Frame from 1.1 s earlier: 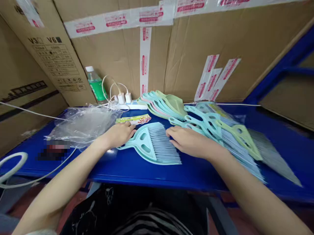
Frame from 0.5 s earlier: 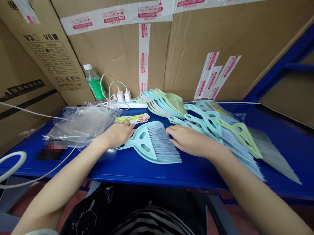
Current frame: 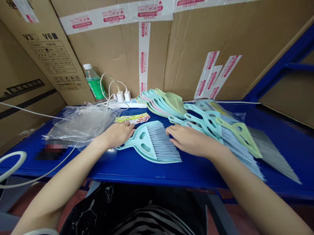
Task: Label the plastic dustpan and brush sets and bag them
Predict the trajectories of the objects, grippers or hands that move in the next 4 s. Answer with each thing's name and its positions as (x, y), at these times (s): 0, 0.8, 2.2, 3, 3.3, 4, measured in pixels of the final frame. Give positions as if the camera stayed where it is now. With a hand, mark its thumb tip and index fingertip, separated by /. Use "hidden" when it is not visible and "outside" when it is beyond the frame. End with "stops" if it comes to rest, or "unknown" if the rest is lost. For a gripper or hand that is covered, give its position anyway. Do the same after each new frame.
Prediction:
left hand: (135, 130)/(133, 132) (134, 130)/(135, 129) (135, 131)/(132, 133) (130, 125)/(132, 120) (129, 124)/(133, 121) (135, 129)/(135, 124)
right hand: (173, 137)/(169, 140) (170, 135)/(168, 140) (179, 122)/(172, 121) (163, 137)/(158, 131) (161, 145)/(153, 133) (162, 144)/(154, 133)

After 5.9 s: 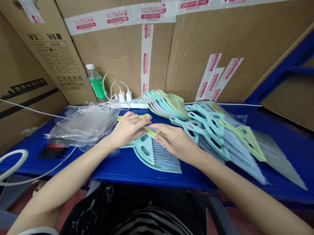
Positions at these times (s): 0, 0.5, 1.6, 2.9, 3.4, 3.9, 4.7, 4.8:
yellow-green printed label card: (154, 134) (157, 137) (164, 146) (168, 148) stops
left hand: (147, 129)/(150, 124) (149, 126)/(149, 116) (154, 143)/(160, 141) (154, 163)/(165, 159) (154, 164)/(165, 158) (141, 128)/(144, 126) (143, 131)/(143, 130) (143, 130)/(143, 130)
right hand: (157, 134)/(145, 128) (159, 141)/(145, 131) (168, 144)/(159, 142) (166, 154)/(157, 137) (166, 155)/(157, 134) (166, 150)/(158, 137) (167, 156)/(157, 134) (167, 156)/(157, 134)

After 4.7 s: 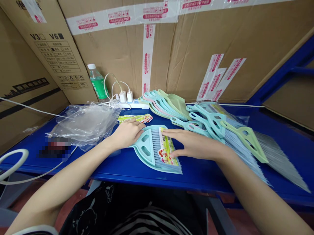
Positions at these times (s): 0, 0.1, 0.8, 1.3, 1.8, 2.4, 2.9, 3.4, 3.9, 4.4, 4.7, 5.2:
left hand: (144, 131)/(143, 130) (143, 131)/(143, 130) (143, 132)/(142, 130) (142, 133)/(142, 131) (141, 133)/(141, 132) (142, 134)/(141, 132) (139, 134)/(141, 133) (137, 134)/(140, 133) stops
right hand: (167, 156)/(158, 134) (167, 157)/(157, 134) (167, 151)/(160, 134) (167, 153)/(159, 134) (166, 152)/(160, 135) (167, 151)/(159, 136) (166, 151)/(159, 135) (166, 151)/(161, 135) stops

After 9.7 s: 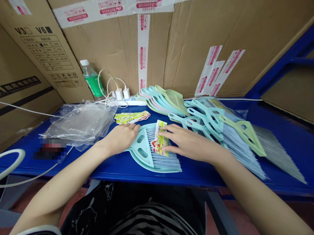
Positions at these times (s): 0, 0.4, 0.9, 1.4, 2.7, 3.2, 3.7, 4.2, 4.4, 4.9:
right hand: (161, 148)/(155, 137) (157, 152)/(151, 135) (157, 154)/(151, 134) (158, 152)/(152, 134) (160, 151)/(156, 133) (162, 147)/(156, 133) (162, 145)/(156, 134) unknown

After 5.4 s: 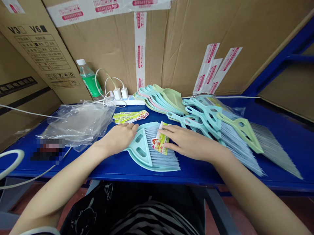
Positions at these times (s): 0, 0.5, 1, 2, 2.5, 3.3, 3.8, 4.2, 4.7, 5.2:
yellow-green printed label card: (161, 138) (162, 139) (163, 140) (163, 140) (163, 140) (163, 140) (161, 138) (159, 142) (166, 145) (164, 146)
right hand: (162, 144)/(155, 134) (162, 144)/(156, 134) (163, 144)/(157, 133) (164, 145)/(157, 133) (164, 144)/(158, 133) (163, 144)/(157, 135) (163, 142)/(155, 133) (166, 154)/(155, 138) (162, 159)/(153, 140) (157, 159)/(151, 140)

